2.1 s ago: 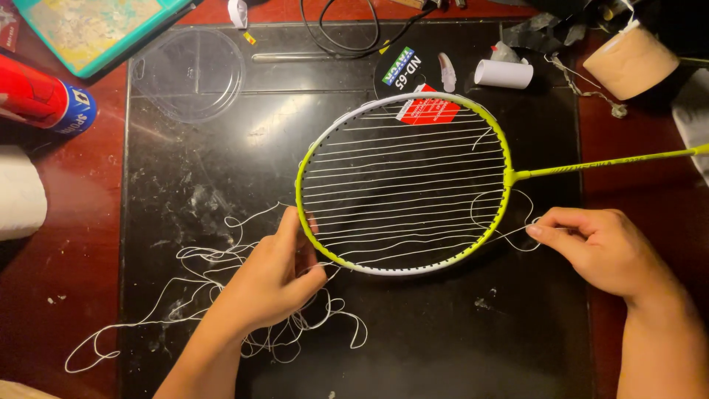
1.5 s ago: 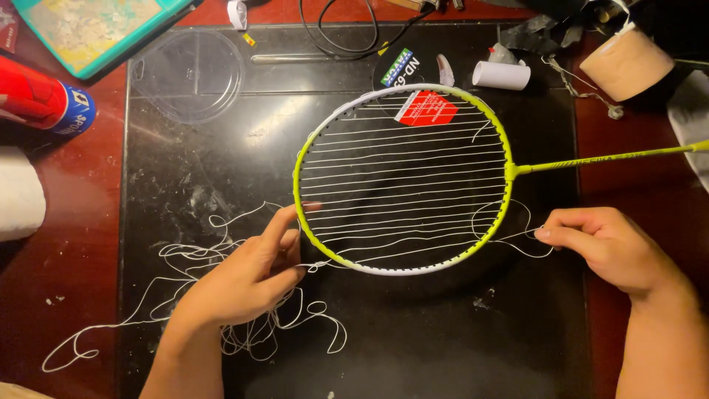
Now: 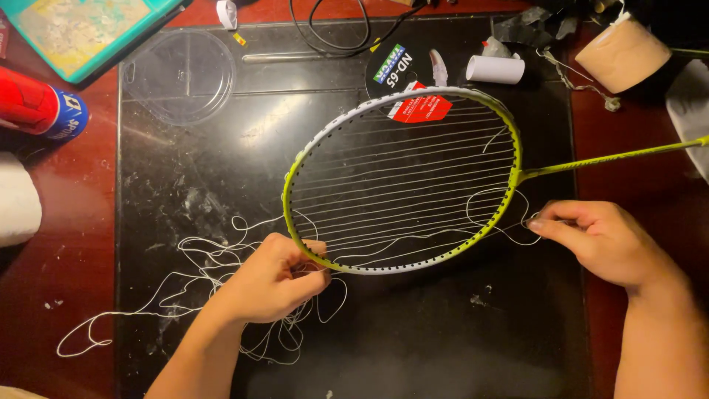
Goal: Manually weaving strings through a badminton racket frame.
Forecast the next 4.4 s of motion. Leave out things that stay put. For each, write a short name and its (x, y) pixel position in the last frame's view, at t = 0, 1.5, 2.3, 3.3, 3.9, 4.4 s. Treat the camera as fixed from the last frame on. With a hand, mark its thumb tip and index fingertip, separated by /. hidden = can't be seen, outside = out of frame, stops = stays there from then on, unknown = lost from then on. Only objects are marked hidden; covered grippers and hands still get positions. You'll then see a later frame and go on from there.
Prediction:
yellow and white badminton racket: (427, 180) (420, 168) (421, 170) (423, 176) (420, 180) (408, 176)
long white racket string: (255, 290) (279, 292) (266, 295) (260, 291) (264, 294) (280, 297)
left hand: (322, 276)/(315, 281) (325, 234)/(334, 247) (330, 250)/(332, 244) (324, 264)/(328, 240) (315, 232)/(324, 230) (303, 226)/(314, 226)
right hand: (538, 227)/(532, 233) (589, 232)/(611, 216) (495, 229)/(505, 233) (503, 246)/(513, 250) (544, 224)/(548, 234) (676, 204)/(702, 198)

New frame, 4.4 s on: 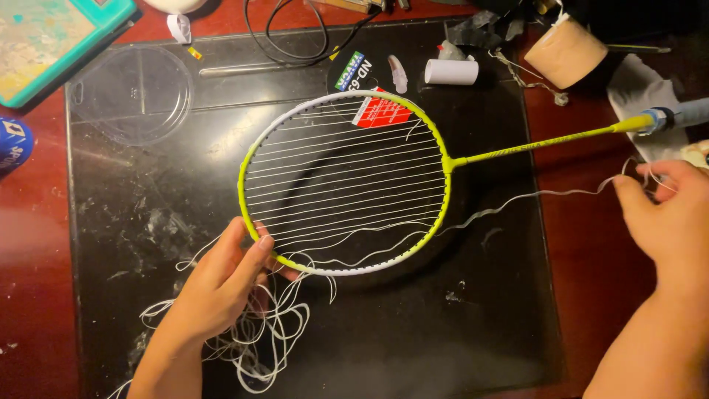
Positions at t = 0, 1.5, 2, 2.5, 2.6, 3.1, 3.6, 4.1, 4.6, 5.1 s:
long white racket string: (257, 310) (256, 318) (253, 321) (252, 322) (253, 324) (247, 322) (255, 321) (248, 323) (252, 311) (283, 298)
left hand: (265, 238)/(278, 236) (271, 237)/(276, 239) (273, 236)/(277, 242) (277, 241)/(280, 243) (279, 244)/(280, 244) (286, 295)/(287, 289) (307, 272)/(288, 290) (290, 272)/(263, 293) (293, 283)/(273, 267) (284, 265)/(264, 222)
right hand: (628, 185)/(650, 178) (515, 218)/(530, 202) (445, 239)/(448, 227) (470, 221)/(479, 225) (469, 220)/(479, 225) (471, 216)/(475, 218) (470, 219)/(474, 220) (473, 214)/(480, 218) (489, 224)/(496, 225) (625, 188)/(628, 198)

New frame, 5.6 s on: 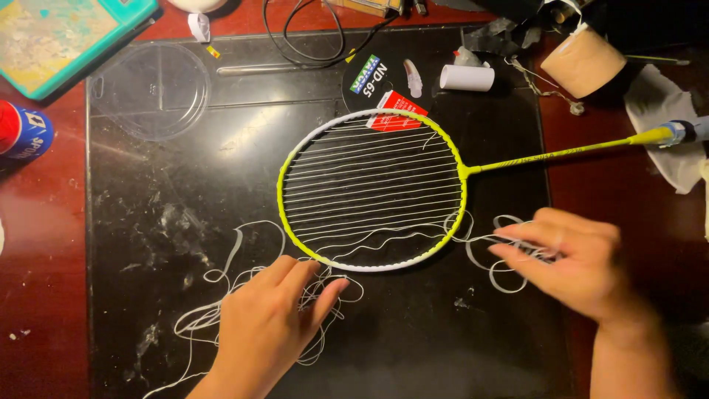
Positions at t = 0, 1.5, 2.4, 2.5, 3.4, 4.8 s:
yellow and white badminton racket: (395, 185) (402, 178) (411, 185) stops
long white racket string: (282, 290) (201, 241) (211, 236) (209, 234) (215, 247) (193, 259)
left hand: (338, 284)/(319, 265) (190, 259)/(176, 265) (304, 274)/(301, 265) (305, 271)/(298, 263) (311, 303)/(305, 296) (281, 313)/(255, 308)
right hand: (503, 246)/(511, 227) (582, 208)/(597, 207) (653, 201)/(662, 210) (660, 202)/(671, 208) (488, 243)/(496, 237) (526, 211)/(536, 203)

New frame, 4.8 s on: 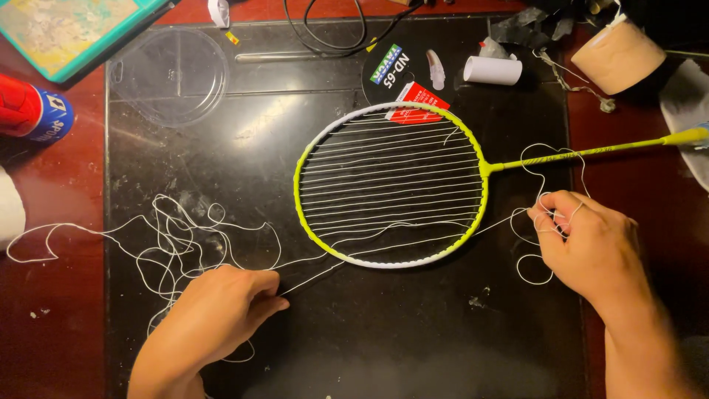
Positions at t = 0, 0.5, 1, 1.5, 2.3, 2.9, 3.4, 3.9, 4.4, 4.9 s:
long white racket string: (199, 249) (197, 246) (204, 244) (212, 241) (216, 247) (219, 243) (214, 244) (218, 244) (216, 242) (211, 249)
left hand: (287, 306)/(261, 300) (297, 291)/(266, 286) (320, 278)/(294, 263) (313, 268)/(308, 263) (327, 290)/(316, 282) (328, 279)/(320, 274) (329, 278)/(319, 273) (315, 281)/(311, 273) (305, 286)/(303, 277) (319, 278)/(309, 272)
right hand: (533, 209)/(543, 201) (536, 213)/(545, 209) (551, 212)/(558, 206) (555, 210)/(564, 203) (580, 200)/(591, 201) (584, 208)/(591, 179) (472, 249)/(477, 241) (500, 229)/(506, 225) (498, 229)/(506, 225) (563, 210)/(576, 208)

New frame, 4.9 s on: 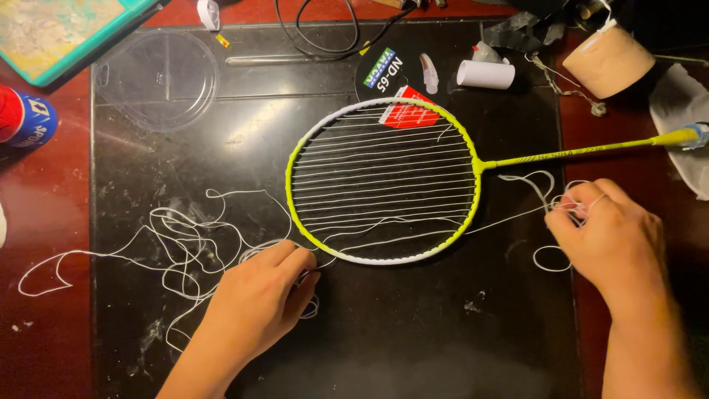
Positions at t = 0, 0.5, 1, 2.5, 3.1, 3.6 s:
long white racket string: (205, 253) (222, 245) (215, 244) (211, 244) (215, 248) (216, 249)
left hand: (315, 280)/(305, 274) (283, 280)/(273, 265) (238, 276)/(216, 275) (239, 274)/(235, 264) (272, 298)/(266, 277) (305, 269)/(294, 264)
right hand: (556, 210)/(569, 207) (613, 198)/(633, 203) (617, 199)/(634, 205) (481, 228)/(488, 220) (498, 217)/(506, 212) (535, 207)/(543, 208)

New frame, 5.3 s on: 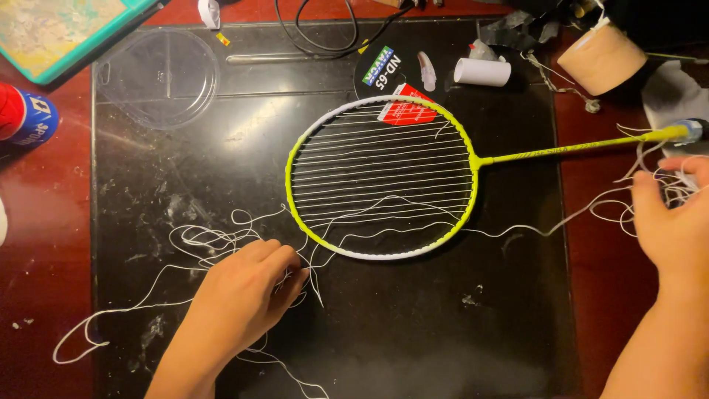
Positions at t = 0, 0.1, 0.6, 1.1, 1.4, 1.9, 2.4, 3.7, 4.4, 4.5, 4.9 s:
yellow and white badminton racket: (404, 174) (402, 173) (402, 173) (402, 172) (403, 172) (402, 168) (396, 173) (396, 173) (395, 176) (394, 173) (395, 161)
long white racket string: (227, 246) (224, 244) (228, 246) (228, 256) (225, 256) (245, 265) (253, 272) (266, 284) (255, 291) (239, 287) (228, 285)
left hand: (304, 274)/(289, 270) (302, 273)/(288, 271) (302, 275)/(290, 270) (296, 273)/(283, 273) (290, 279)/(276, 272) (241, 261)/(220, 250) (277, 258)/(259, 242) (325, 322)/(329, 298) (242, 273)/(232, 278) (222, 265)/(216, 272) (194, 246)/(185, 271)
right hand: (639, 188)/(658, 176) (617, 192)/(632, 177) (461, 238)/(469, 229) (505, 212)/(513, 212) (531, 206)/(539, 204) (594, 192)/(604, 188) (592, 194)/(600, 190) (590, 192)/(600, 193) (594, 190)/(606, 194) stops

